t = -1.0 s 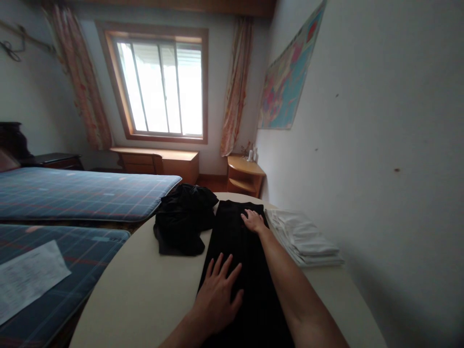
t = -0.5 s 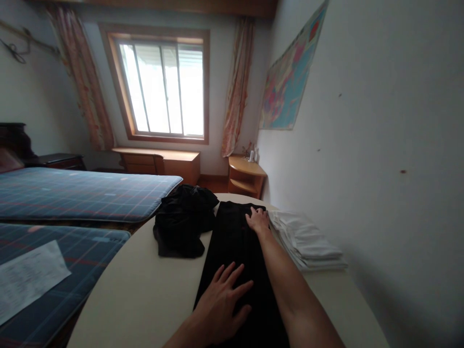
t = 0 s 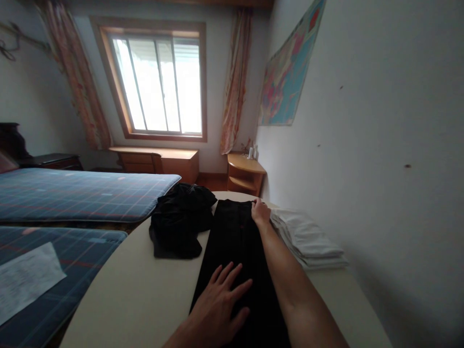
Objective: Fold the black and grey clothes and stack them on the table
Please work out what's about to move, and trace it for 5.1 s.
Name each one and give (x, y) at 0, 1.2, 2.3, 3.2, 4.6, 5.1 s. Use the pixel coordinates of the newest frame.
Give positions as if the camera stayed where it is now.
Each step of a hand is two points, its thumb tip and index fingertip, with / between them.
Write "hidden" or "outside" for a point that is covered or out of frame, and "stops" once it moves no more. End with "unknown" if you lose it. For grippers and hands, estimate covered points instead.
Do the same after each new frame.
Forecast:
black trousers: (236, 253) (237, 254) (244, 276) (244, 276) (244, 276) (246, 280)
left hand: (243, 313)/(253, 282) (244, 314)/(254, 282) (246, 311)/(253, 278) (252, 295)/(249, 261) outside outside
right hand: (253, 204)/(254, 202) (254, 207)/(253, 207) (243, 213)/(248, 207) unknown

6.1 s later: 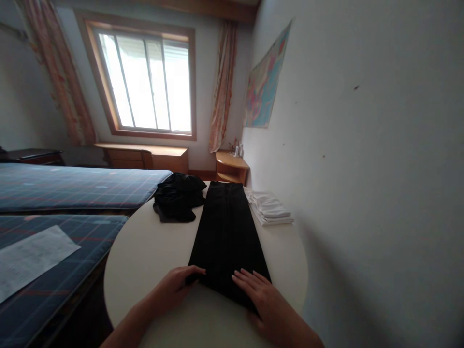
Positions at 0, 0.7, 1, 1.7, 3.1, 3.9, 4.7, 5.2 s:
black trousers: (228, 234) (227, 236) (228, 224) (227, 223) (227, 248) (227, 248) (227, 247) (227, 242)
left hand: (197, 281)/(207, 275) (193, 277)/(202, 270) (203, 227)/(205, 227) (196, 247)/(195, 233) (190, 256)/(191, 247) (211, 260)/(208, 249) (215, 264)/(218, 256) (218, 222)/(224, 220)
right hand: (258, 318)/(231, 278) (266, 288)/(258, 280) (260, 234)/(255, 231) (264, 244)/(266, 255) (259, 261)/(265, 260) (242, 260)/(248, 256) (237, 271)/(236, 260) (240, 226)/(235, 220)

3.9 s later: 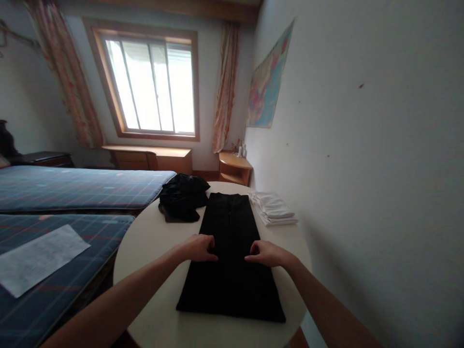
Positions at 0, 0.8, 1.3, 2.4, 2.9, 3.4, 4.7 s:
black trousers: (231, 247) (230, 246) (231, 242) (231, 230) (229, 264) (228, 269) (230, 248)
left hand: (215, 259)/(212, 249) (219, 263)/(222, 256) (221, 222)/(227, 220) (214, 270)/(217, 264) outside/(204, 341) (223, 253)/(224, 243) (215, 205)/(219, 202)
right hand: (246, 259)/(252, 256) (241, 271)/(240, 260) (243, 226)/(238, 221) (247, 272)/(238, 266) outside (239, 256)/(237, 247) (244, 205)/(240, 202)

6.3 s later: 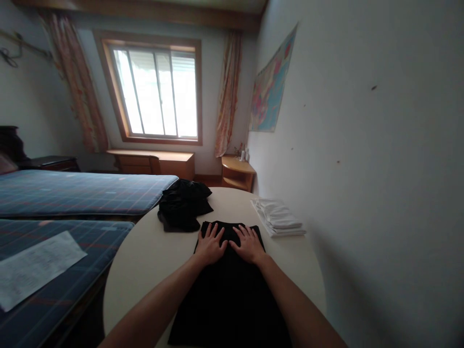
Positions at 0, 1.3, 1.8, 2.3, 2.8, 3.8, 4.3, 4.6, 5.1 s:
black trousers: (229, 282) (229, 290) (229, 288) (229, 269) (229, 283) (226, 292) (229, 292) (228, 292) (229, 281)
left hand: (226, 241)/(224, 228) (208, 242)/(208, 236) (205, 239)/(208, 232) (207, 215)/(210, 210) (197, 250)/(199, 242) (183, 269)/(191, 266) (191, 259)/(197, 247) (189, 258)/(200, 249) (197, 251)/(203, 241)
right hand: (230, 242)/(234, 228) (241, 244)/(245, 236) (249, 244)/(249, 235) (249, 219)/(250, 214) (261, 252)/(258, 241) (269, 303)/(258, 296) (266, 268)/(260, 255) (264, 266)/(253, 255) (263, 252)/(254, 242)

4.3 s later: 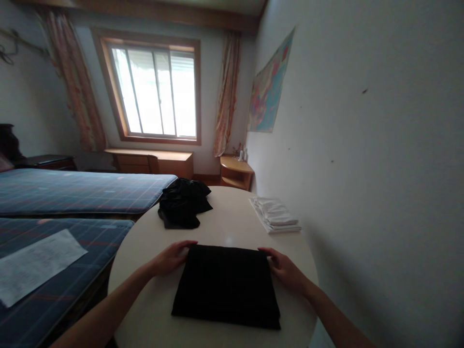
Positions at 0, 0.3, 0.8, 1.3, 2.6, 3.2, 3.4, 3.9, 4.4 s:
black trousers: (228, 283) (227, 283) (228, 272) (224, 270) (224, 270) (224, 270) (222, 270) (225, 265) (256, 238)
left hand: (192, 253)/(197, 243) (190, 253)/(200, 245) (197, 246)/(203, 237) (203, 227)/(210, 223) (209, 244)/(217, 237) (201, 237)/(202, 236) (202, 235)/(203, 232) (206, 233)/(207, 231) (212, 239)/(210, 230)
right hand: (263, 261)/(257, 250) (261, 260)/(251, 250) (260, 247)/(252, 238) (259, 233)/(249, 232) (216, 293)/(212, 250) (219, 267)/(224, 242) (225, 255)/(224, 242) (228, 247)/(226, 233) (253, 219)/(253, 212)

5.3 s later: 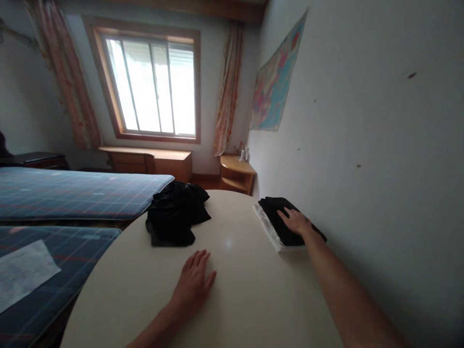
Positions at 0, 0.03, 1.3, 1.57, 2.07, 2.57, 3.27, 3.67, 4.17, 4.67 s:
black garment: (176, 213) (176, 213) (179, 212) (191, 220) (224, 288) (233, 270) (240, 284) (235, 289) (236, 289) (241, 289)
left hand: (211, 272)/(210, 255) (211, 272)/(210, 255) (175, 228)/(178, 225) (197, 234)/(202, 230) (204, 264)/(206, 241) (161, 232)/(155, 220) (207, 277)/(218, 270) (216, 268)/(218, 250) (206, 260)/(216, 261) (228, 291)/(224, 250)
right hand: (279, 213)/(285, 209) (278, 214)/(284, 209) (237, 251)/(240, 240) (238, 247)/(240, 238) (235, 256)/(233, 244) (266, 237)/(267, 233) (255, 241)/(254, 238) (249, 247)/(245, 240) (248, 247)/(249, 228) (253, 239)/(253, 239)

